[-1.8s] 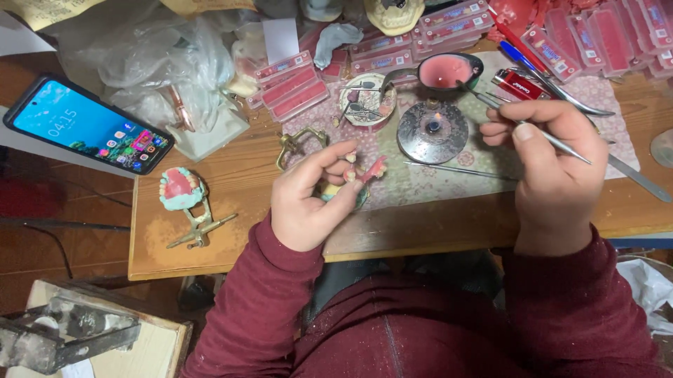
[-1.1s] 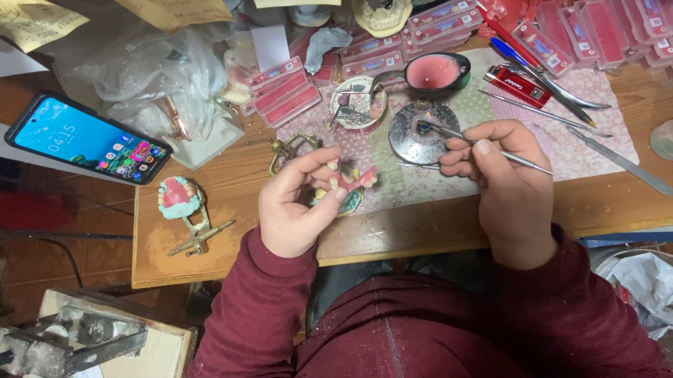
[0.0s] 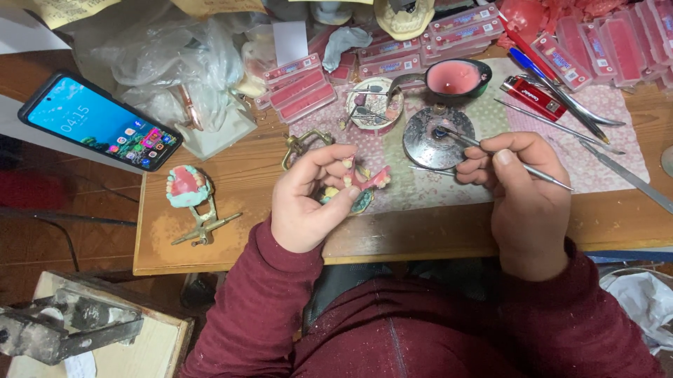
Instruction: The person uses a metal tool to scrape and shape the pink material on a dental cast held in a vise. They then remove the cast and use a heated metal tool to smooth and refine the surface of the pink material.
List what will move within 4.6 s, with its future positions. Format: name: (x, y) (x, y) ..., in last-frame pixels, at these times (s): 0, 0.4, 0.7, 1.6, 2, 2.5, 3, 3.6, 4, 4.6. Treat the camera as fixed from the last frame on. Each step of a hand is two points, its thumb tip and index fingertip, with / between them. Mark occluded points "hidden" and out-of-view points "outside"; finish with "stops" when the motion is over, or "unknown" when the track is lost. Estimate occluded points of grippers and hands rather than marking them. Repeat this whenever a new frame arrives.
metal wax spatula: (505, 158) (505, 159) (506, 159) (506, 159) (504, 159) (503, 160) (506, 168) (465, 207) stops
right hand: (502, 153)/(492, 144) (503, 154)/(492, 145) (503, 154)/(492, 145) (504, 153)/(493, 144) (503, 154)/(492, 145) (502, 153)/(490, 146) (500, 163)/(487, 152) (481, 213)/(452, 200) stops

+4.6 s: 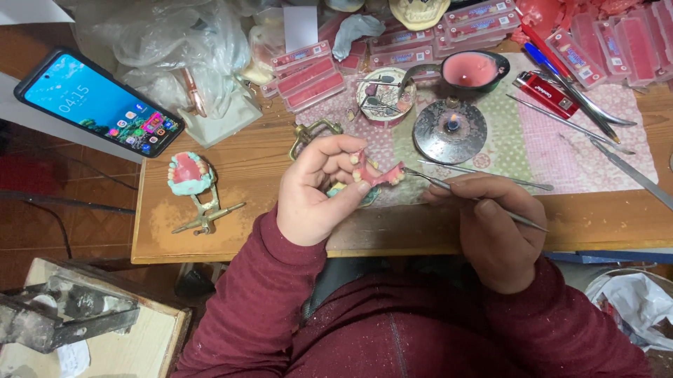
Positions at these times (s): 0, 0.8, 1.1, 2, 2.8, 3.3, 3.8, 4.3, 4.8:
metal wax spatula: (475, 201) (471, 201) (471, 202) (476, 196) (547, 106) (517, 147) (514, 149) stops
right hand: (487, 206)/(460, 193) (482, 207)/(456, 193) (482, 207)/(456, 193) (481, 197)/(455, 186) (537, 105)/(520, 87) (515, 139)/(493, 130) (511, 144)/(487, 133) stops

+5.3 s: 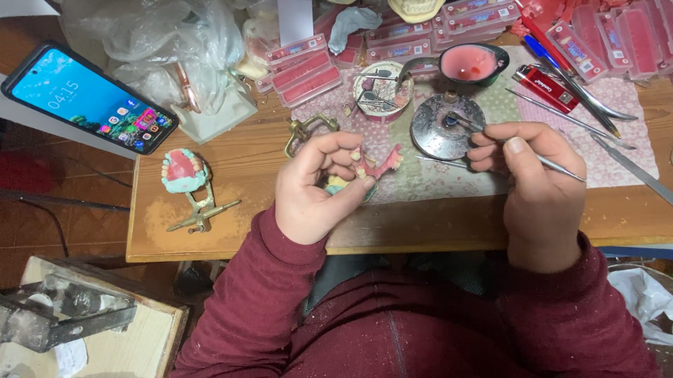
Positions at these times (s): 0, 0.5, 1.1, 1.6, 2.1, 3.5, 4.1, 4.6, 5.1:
metal wax spatula: (516, 148) (498, 202) (460, 213) (460, 212) (460, 213) (465, 214) (476, 212) (469, 218) (475, 212)
left hand: (371, 183)/(357, 139) (370, 181)/(358, 136) (373, 178)/(362, 136) (374, 178)/(360, 137) (371, 178)/(358, 136) (362, 174)/(357, 132) stops
right hand: (514, 141)/(494, 132) (507, 186)/(488, 177) (453, 217)/(442, 204) (454, 217)/(444, 205) (455, 219)/(442, 206) (456, 218)/(444, 206) (466, 215)/(454, 204) stops

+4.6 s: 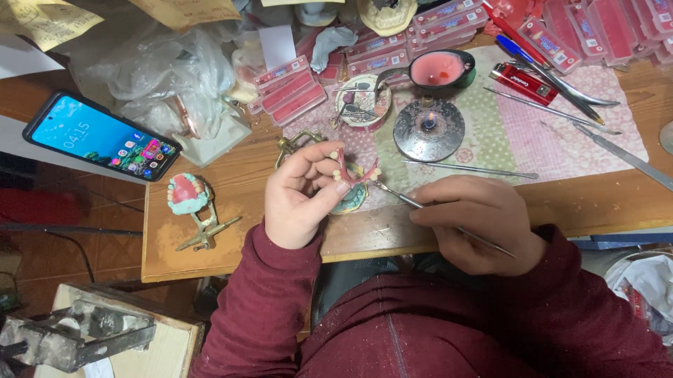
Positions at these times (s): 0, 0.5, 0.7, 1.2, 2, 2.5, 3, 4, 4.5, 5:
metal wax spatula: (445, 219) (450, 214) (449, 213) (445, 215) (440, 221) (486, 150) (482, 161) (439, 212) (476, 194) (424, 189)
left hand: (344, 185)/(339, 148) (346, 185)/(341, 149) (345, 186)/(340, 149) (345, 187)/(339, 149) (347, 191)/(338, 151) (345, 188)/(336, 148) (354, 198)/(342, 156) (354, 198)/(349, 164) (359, 207)/(338, 171) (365, 212)/(342, 191)
right hand: (437, 217)/(424, 214) (440, 213)/(425, 209) (441, 211)/(425, 208) (439, 214)/(421, 210) (430, 224)/(417, 213) (481, 144)/(463, 132) (474, 158)/(462, 145) (430, 219)/(416, 197) (468, 188)/(449, 179) (390, 202)/(406, 186)

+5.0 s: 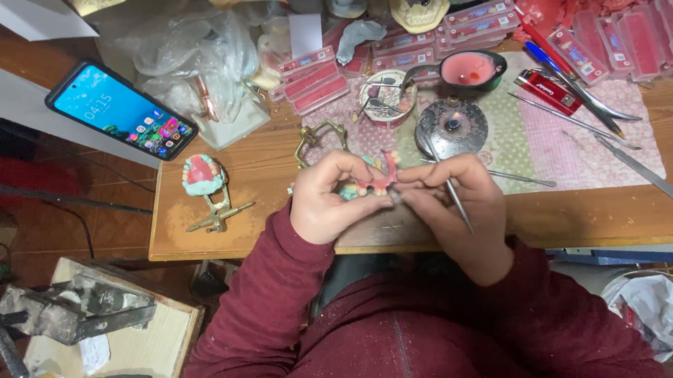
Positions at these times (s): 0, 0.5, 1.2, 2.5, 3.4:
pink wax partial denture: (377, 180) (383, 184) (385, 197) (369, 180) (367, 179)
metal wax spatula: (448, 184) (440, 165) (440, 170) (514, 142) (514, 146)
left hand: (385, 203)/(365, 179) (389, 196)/(380, 186) (380, 190)/(387, 170) (364, 181)/(369, 157) (362, 179)/(364, 156)
right hand: (411, 194)/(430, 179) (404, 183)/(430, 168) (405, 189)/(434, 175) (512, 136)/(497, 123) (516, 138)/(501, 130)

